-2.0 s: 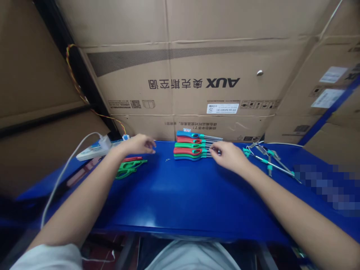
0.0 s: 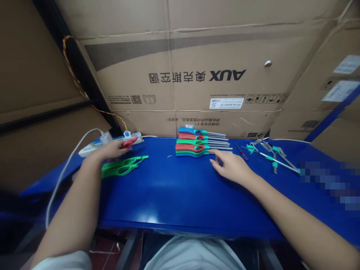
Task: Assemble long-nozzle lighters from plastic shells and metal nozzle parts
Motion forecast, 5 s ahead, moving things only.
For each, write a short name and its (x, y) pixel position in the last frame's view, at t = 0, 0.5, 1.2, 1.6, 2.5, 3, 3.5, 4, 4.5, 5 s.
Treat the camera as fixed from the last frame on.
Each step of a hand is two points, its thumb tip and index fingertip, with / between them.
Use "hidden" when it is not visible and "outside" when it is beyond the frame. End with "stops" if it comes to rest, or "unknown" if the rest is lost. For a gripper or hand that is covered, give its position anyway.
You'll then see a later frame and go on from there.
red plastic shell half (cover): (129, 142) (202, 174) (204, 170) (208, 167) (207, 166) (202, 164) stops
red plastic shell half (base): (129, 144) (200, 178) (203, 173) (206, 172) (210, 181) (207, 180) (204, 175) stops
metal nozzle tube with teal collar and wires: (280, 163) (280, 163) (280, 163) (280, 163) (280, 163) (280, 163) (285, 163) (279, 163) (240, 152) (215, 170)
left hand: (133, 149)/(129, 152) (198, 185)/(200, 170) (196, 177)/(200, 164) (197, 176)/(200, 163) (204, 187)/(201, 180) (199, 184)/(198, 178) (195, 179)/(195, 176) (194, 178)/(196, 174) (195, 169)/(194, 164) (198, 173)/(204, 165)
right hand: (213, 161)/(209, 152) (204, 178)/(201, 169) (217, 178)/(217, 176) (221, 161)/(221, 164) (216, 178)/(229, 182) (268, 144)/(272, 148) (269, 158)/(269, 156) (264, 151)/(267, 152) (232, 153)/(231, 154) (212, 175)/(207, 174)

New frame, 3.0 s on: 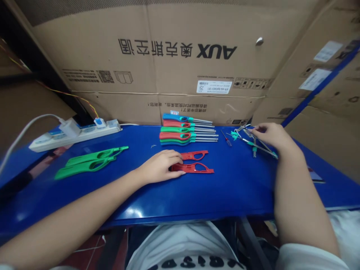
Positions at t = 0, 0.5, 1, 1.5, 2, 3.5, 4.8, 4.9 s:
red plastic shell half (base): (192, 169) (189, 164) stops
metal nozzle tube with teal collar and wires: (260, 147) (264, 148) (259, 148) (227, 139) (201, 160) (200, 162) (190, 161) (188, 158)
left hand: (184, 173)/(184, 167) (181, 169)/(180, 165) (179, 168)/(182, 163) (180, 158)/(179, 153) (183, 163)/(189, 154) (185, 166)/(191, 161) (192, 169)/(187, 166) (192, 169)/(189, 162)
right hand: (250, 131)/(253, 134) (249, 144)/(249, 142) (246, 137)/(248, 138) (218, 140)/(217, 141) (197, 164)/(193, 162) (197, 164)/(195, 163) (200, 163)/(185, 162) (201, 160)/(187, 158)

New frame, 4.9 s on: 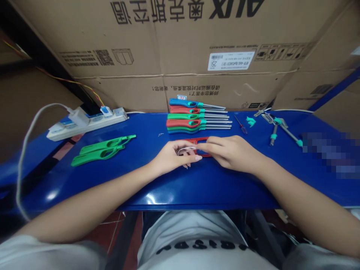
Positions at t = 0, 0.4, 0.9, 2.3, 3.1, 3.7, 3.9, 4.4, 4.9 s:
red plastic shell half (base): (198, 154) (198, 154) (198, 154) (199, 158) (198, 158) (195, 159) stops
metal nozzle tube with teal collar and wires: (198, 148) (226, 141) (226, 157) (225, 159) (222, 159) stops
left hand: (202, 159)/(199, 151) (195, 149)/(193, 137) (194, 150)/(196, 148) (193, 153)/(197, 151) (193, 155)/(197, 154) (193, 156)/(197, 155) (193, 156)/(197, 154) (195, 159)/(198, 158) (196, 159)/(199, 157)
right hand: (212, 149)/(197, 147) (222, 142)/(213, 141) (223, 161)/(214, 161) (221, 162)/(213, 164) (217, 161)/(216, 161) (215, 161)/(216, 164) (215, 160)/(217, 164) (218, 159)/(222, 163) (220, 158)/(222, 163)

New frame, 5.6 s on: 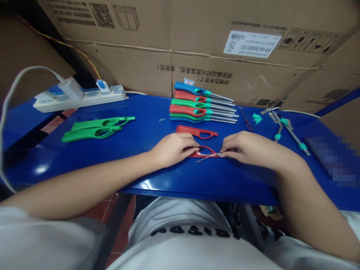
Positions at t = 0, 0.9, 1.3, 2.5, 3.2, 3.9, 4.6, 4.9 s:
left hand: (197, 150)/(200, 149) (195, 149)/(196, 151) (195, 147)/(195, 150) (195, 154)/(198, 146) (197, 155)/(198, 151) (194, 155)/(195, 151) (196, 154)/(200, 157) (195, 154)/(202, 156)
right hand: (223, 154)/(225, 159) (221, 154)/(221, 158) (221, 154)/(222, 157) (213, 150)/(212, 149) (211, 158)/(207, 150) (213, 158)/(212, 156) (213, 158)/(208, 155) (212, 158)/(207, 155)

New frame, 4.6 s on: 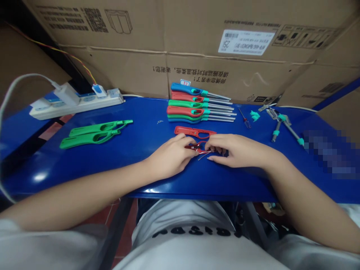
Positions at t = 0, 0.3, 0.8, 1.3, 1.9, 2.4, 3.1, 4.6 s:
metal nozzle tube with teal collar and wires: (219, 151) (219, 152) (237, 149) stops
teal plastic trigger: (255, 116) (255, 116) (255, 116) (259, 116) (227, 138) (222, 138) (200, 148) (203, 148)
left hand: (195, 155)/(200, 157) (195, 155)/(201, 156) (193, 155)/(200, 154) (194, 156)/(200, 154) (191, 155)/(197, 150) (194, 154)/(198, 147) (192, 154)/(196, 148) (194, 154)/(201, 149)
right hand: (213, 158)/(207, 155) (212, 158)/(206, 155) (245, 116)/(239, 114) (257, 120)/(254, 119) (230, 140)/(232, 138) (225, 141)/(226, 142) (207, 149)/(207, 153) (272, 117)/(274, 114)

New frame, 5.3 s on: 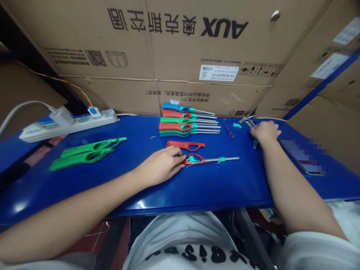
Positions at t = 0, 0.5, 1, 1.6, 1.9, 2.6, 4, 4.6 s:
small metal igniter with wire: (253, 124) (252, 120) (182, 141) (182, 143) (183, 145) (186, 152) stops
left hand: (184, 164)/(186, 160) (185, 162)/(190, 157) (187, 148)/(189, 149) (184, 147)/(184, 151) (183, 148)/(185, 151) (185, 154)/(187, 155) (186, 154)/(188, 155) (186, 156)/(189, 156)
right hand: (251, 129)/(254, 129) (253, 121)/(254, 124) (186, 151)/(188, 150) (194, 164)/(192, 166) (190, 154)/(193, 154) stops

